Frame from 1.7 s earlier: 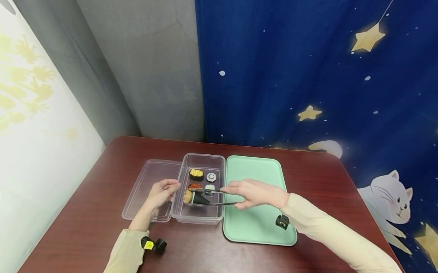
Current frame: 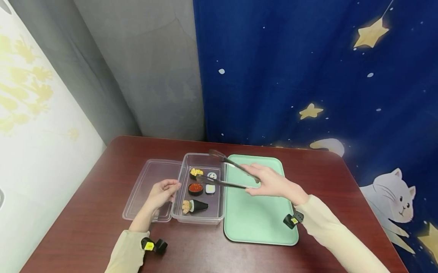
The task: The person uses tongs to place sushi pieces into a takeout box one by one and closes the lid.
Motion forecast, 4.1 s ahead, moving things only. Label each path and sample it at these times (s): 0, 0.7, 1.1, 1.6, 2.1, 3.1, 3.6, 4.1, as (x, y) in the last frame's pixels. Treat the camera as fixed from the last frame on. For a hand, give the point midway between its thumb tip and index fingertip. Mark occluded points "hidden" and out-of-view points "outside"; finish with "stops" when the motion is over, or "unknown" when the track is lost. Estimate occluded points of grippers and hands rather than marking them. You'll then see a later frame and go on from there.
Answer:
metal tongs: (234, 175) (288, 174) (304, 183) (308, 196) (307, 199) stops
right hand: (239, 179) (289, 175) (304, 184) (308, 195) (306, 199) (269, 164) (209, 150) (167, 162)

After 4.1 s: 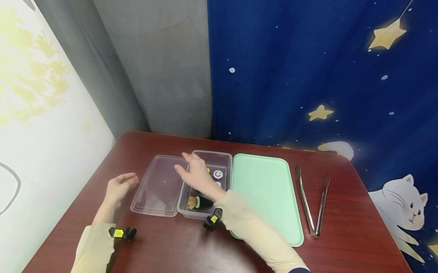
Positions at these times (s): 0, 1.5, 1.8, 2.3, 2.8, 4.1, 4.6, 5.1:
clear plastic lid: (162, 184) (155, 185) (145, 184) (132, 176) (130, 161) (127, 159) (142, 156) (174, 155)
left hand: (131, 176) (127, 185) (116, 184) (102, 178) (97, 169) (96, 171) unknown
right hand: (175, 159) (163, 176) (161, 175) (155, 173) (152, 160) (148, 154) (166, 151) (198, 154)

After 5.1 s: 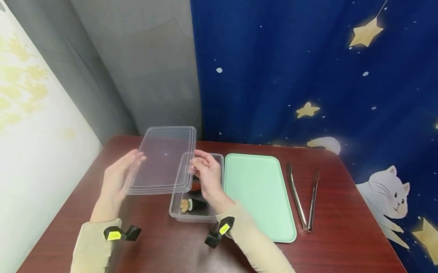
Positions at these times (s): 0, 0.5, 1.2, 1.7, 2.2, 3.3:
clear plastic lid: (164, 159) (194, 165) (199, 182) stops
left hand: (130, 153) (165, 159) (175, 173) (174, 177) (172, 152) (169, 204)
right hand: (189, 156) (216, 166) (222, 178) (221, 179) (219, 159) (215, 214)

